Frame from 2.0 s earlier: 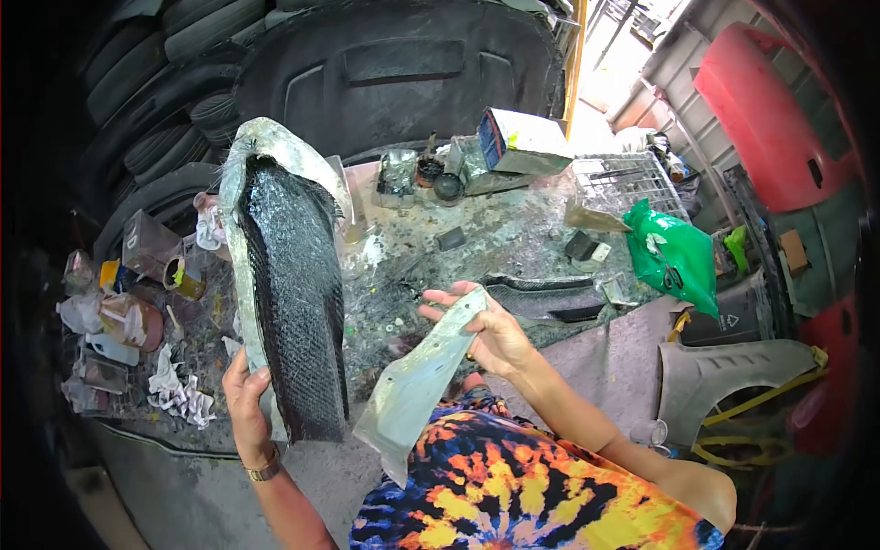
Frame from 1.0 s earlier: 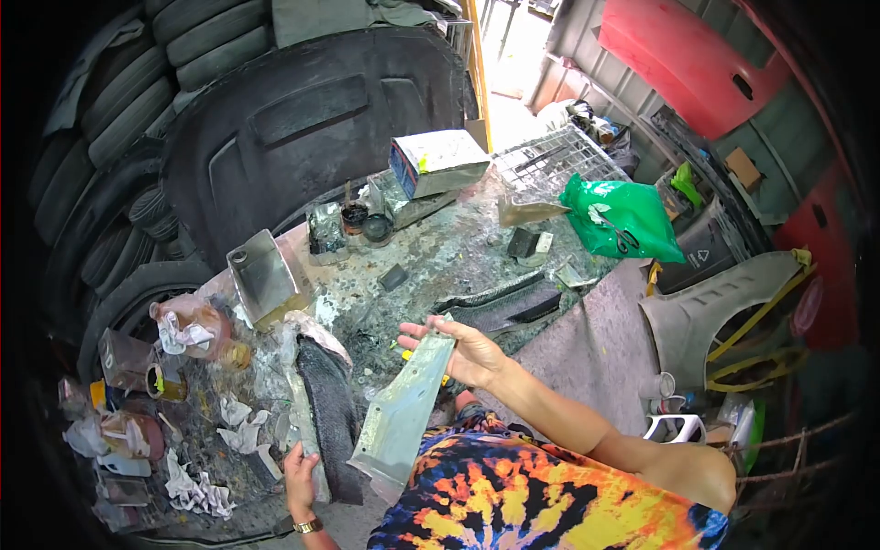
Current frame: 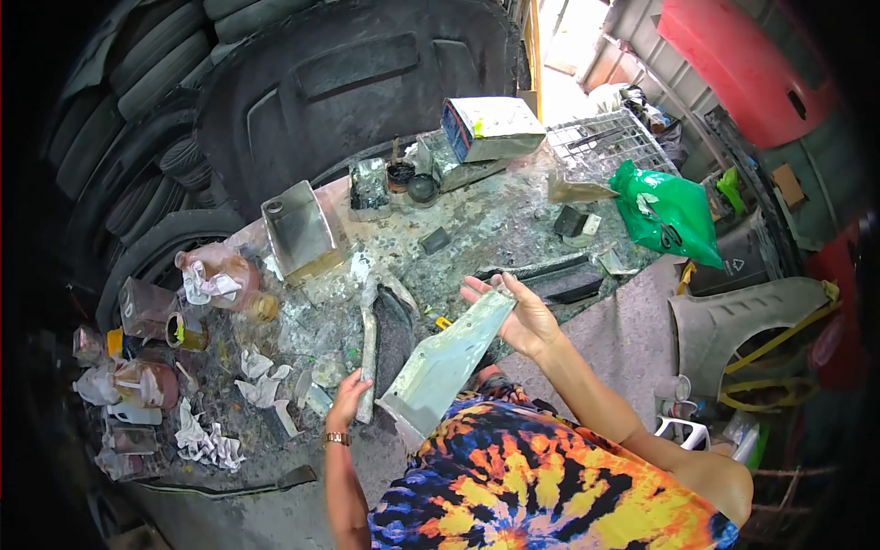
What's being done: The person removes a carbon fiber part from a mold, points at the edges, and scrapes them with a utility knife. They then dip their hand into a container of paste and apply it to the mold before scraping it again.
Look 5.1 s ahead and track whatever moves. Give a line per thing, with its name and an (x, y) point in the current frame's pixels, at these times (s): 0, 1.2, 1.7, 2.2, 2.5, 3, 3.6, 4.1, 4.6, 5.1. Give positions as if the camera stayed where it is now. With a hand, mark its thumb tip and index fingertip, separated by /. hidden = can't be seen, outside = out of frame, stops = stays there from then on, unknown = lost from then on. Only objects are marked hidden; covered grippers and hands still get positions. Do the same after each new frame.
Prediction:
tapered pale grey mold piece: (443, 363) (425, 369) (365, 392) (318, 430) (325, 433) (329, 430) (326, 451) (356, 524) outside outside
left hand: (369, 378)/(369, 365) (337, 398)/(342, 395) (372, 403)/(357, 374) (267, 441)/(294, 384) (272, 432)/(306, 384) (272, 431)/(312, 381) (277, 444)/(314, 400) (330, 525)/(350, 496) outside outside
right hand: (509, 271)/(498, 278) (496, 274)/(484, 282) (454, 312)/(435, 321) (413, 421)/(368, 413) (402, 425)/(347, 434) (408, 431)/(358, 445) (448, 433)/(464, 435) (488, 430)/(498, 424) (544, 442)/(542, 440) (532, 481)/(532, 480)

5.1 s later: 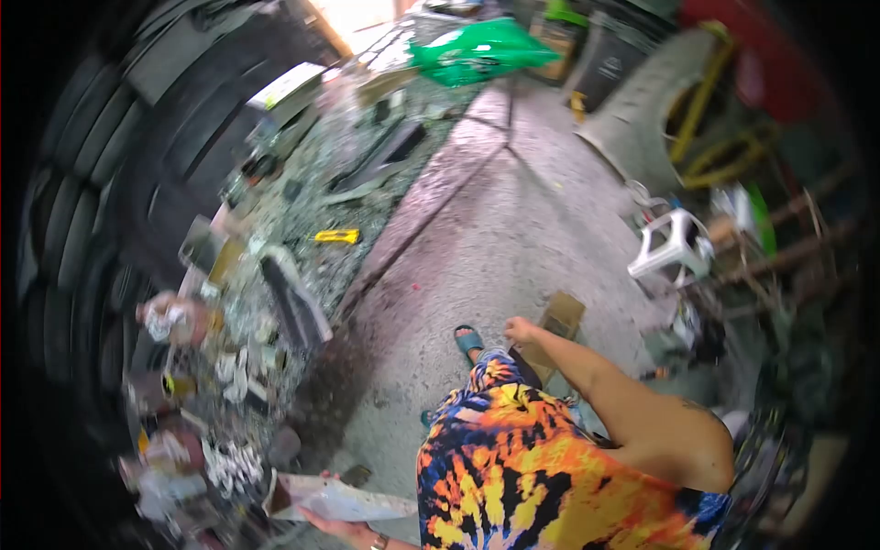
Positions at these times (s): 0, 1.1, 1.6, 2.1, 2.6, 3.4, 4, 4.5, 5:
tapered pale grey mold piece: (334, 499) (397, 421) (465, 224) (546, 101) (588, 112) (618, 154) (590, 186) (560, 286) (503, 312)
metal paste can with handle: (631, 199) (631, 199) (631, 199) (631, 199) (631, 199) (630, 202) (615, 144) (518, 29) (331, 88)
round metal can lid: (637, 194) (637, 194) (637, 194) (637, 194) (637, 194) (632, 202) (615, 137) (522, 13) (324, 78)
left hand: (297, 505)/(301, 477) (362, 384)/(405, 376) (458, 197)/(464, 212) (547, 87)/(553, 107) (589, 102)/(587, 117) (620, 148)/(616, 159) (591, 178)/(583, 190) (540, 278)/(544, 280) (484, 316)/(477, 315)
right hand: (503, 331)/(504, 331) (556, 411)/(554, 413) (577, 320)/(579, 323) (607, 226)/(606, 228) (637, 213)/(637, 218) (624, 204)/(626, 205) (621, 143)/(622, 146) outside/(509, 2) (309, 67)/(304, 71)

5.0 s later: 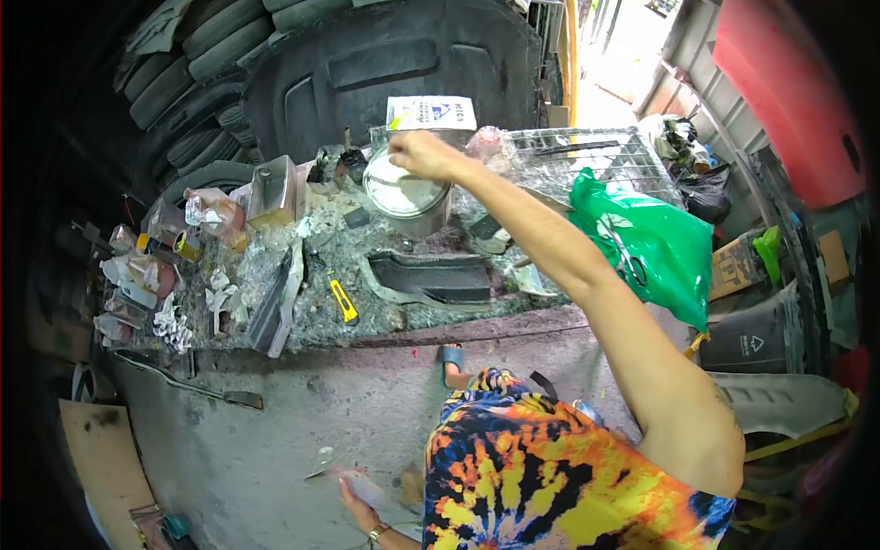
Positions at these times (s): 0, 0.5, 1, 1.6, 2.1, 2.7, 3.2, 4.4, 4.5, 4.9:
tapered pale grey mold piece: (357, 485) (297, 419) (261, 355) (251, 351) (239, 326) (250, 332) (229, 317) (241, 283) stops
round metal can lid: (406, 181) (397, 177) (393, 173) (393, 173) (366, 211) (340, 249) stops
left hand: (340, 477)/(348, 465) (275, 407)/(290, 400) (253, 351)/(264, 348) (240, 341)/(259, 336) (224, 316)/(245, 311) (213, 318)/(233, 301) (195, 324)/(221, 288) (203, 274)/(243, 248) stops
right hand: (392, 157)/(392, 153) (403, 142)/(402, 142) (421, 164)/(426, 159) (409, 146)/(414, 145) (323, 229)/(320, 221) (391, 201)/(394, 205) (394, 211)/(396, 216) (293, 296)/(253, 291) (293, 297)/(253, 293) (289, 287)/(251, 279)

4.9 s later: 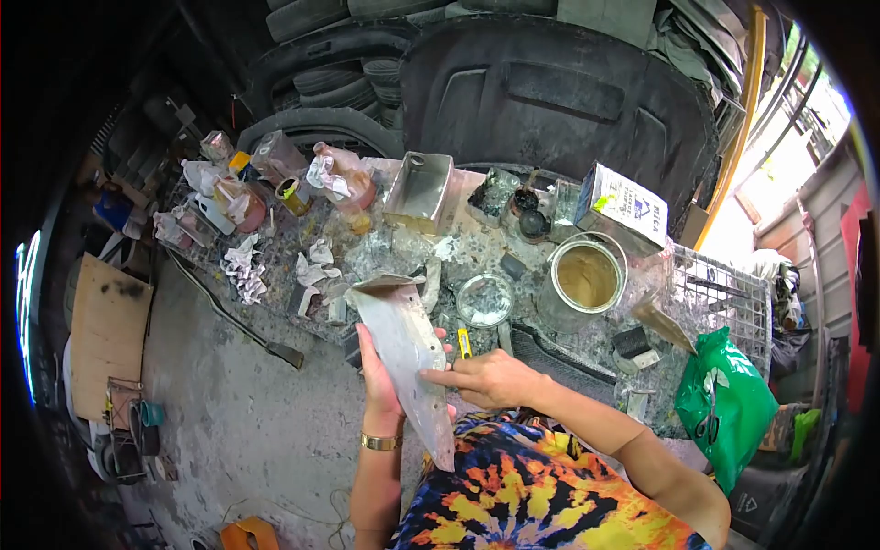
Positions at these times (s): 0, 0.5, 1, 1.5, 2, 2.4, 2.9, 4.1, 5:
left hand: (353, 323)/(419, 310) (356, 322)/(423, 310) (355, 326)/(420, 314) (356, 333)/(423, 321) (357, 333)/(424, 325) (354, 326)/(422, 320) (354, 328)/(420, 322) stops
right hand: (465, 383)/(426, 363) (465, 394)/(422, 377) (468, 398)/(424, 384) (470, 391)/(430, 375) (466, 417)/(421, 409) (461, 425)/(417, 418) (456, 432)/(416, 431) (456, 432)/(415, 420) (465, 451)/(423, 445)

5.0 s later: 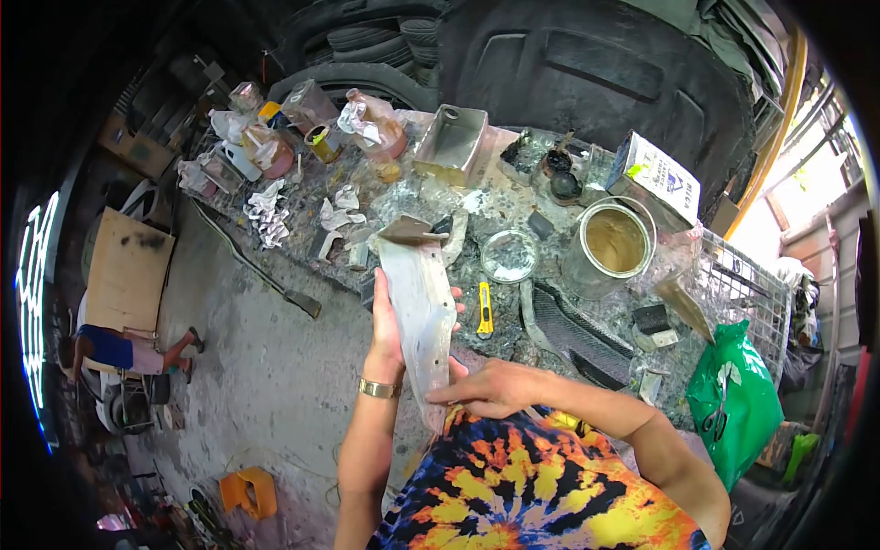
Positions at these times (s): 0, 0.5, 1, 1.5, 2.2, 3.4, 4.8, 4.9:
tapered pale grey mold piece: (419, 309) (424, 315) (427, 311) (428, 307) (429, 303) (430, 309) (395, 321) (389, 310)
left hand: (372, 266)/(442, 268) (376, 270)/(445, 269) (383, 271)/(445, 272) (383, 266)/(445, 266) (388, 261)/(452, 264) (384, 264)/(449, 264) (346, 285)/(409, 270) (340, 276)/(403, 262)
right hand: (474, 402)/(431, 391) (475, 358)/(437, 331) (470, 367)/(439, 344) (471, 357)/(442, 332) (478, 366)/(444, 344) (482, 343)/(449, 315) (599, 286)/(610, 277) (558, 298)/(571, 286)

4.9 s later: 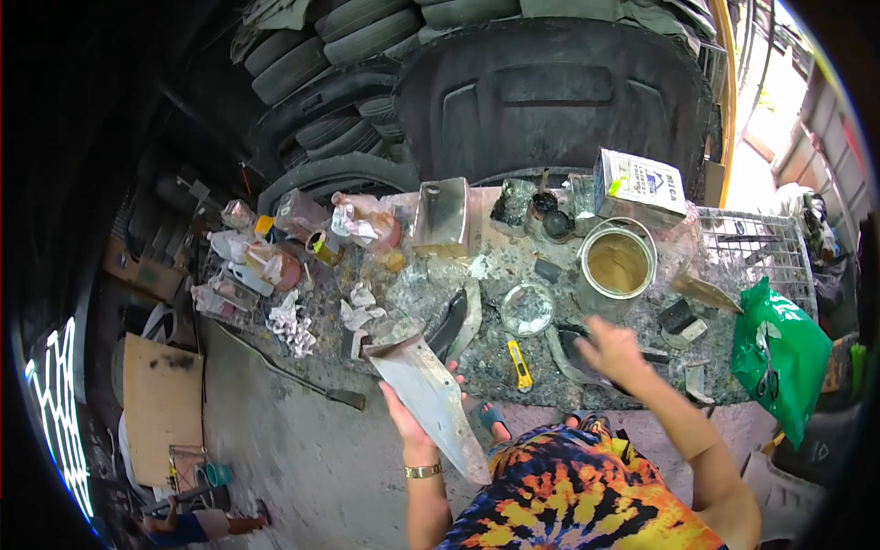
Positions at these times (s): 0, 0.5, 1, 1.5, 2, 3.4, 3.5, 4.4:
tapered pale grey mold piece: (429, 399) (383, 384) (374, 374) (362, 370) (362, 363) (333, 371) (338, 364) (368, 366)
yellow utility knife: (520, 364) (505, 355) (473, 374) (386, 390) (406, 371) (503, 368) (470, 369) (513, 373)
left hand: (378, 380)/(429, 353) (344, 365)/(387, 345) (340, 347)/(382, 334) (322, 339)/(364, 323) (321, 338)/(362, 319) (293, 354)/(325, 322) (296, 347)/(329, 317) (329, 337)/(370, 318)
right hand: (579, 340)/(588, 325) (514, 365)/(524, 344) (481, 382)/(489, 364) (405, 405)/(414, 383) (437, 382)/(450, 362) (497, 378)/(510, 366) (475, 382)/(486, 367) (511, 378)/(511, 361)

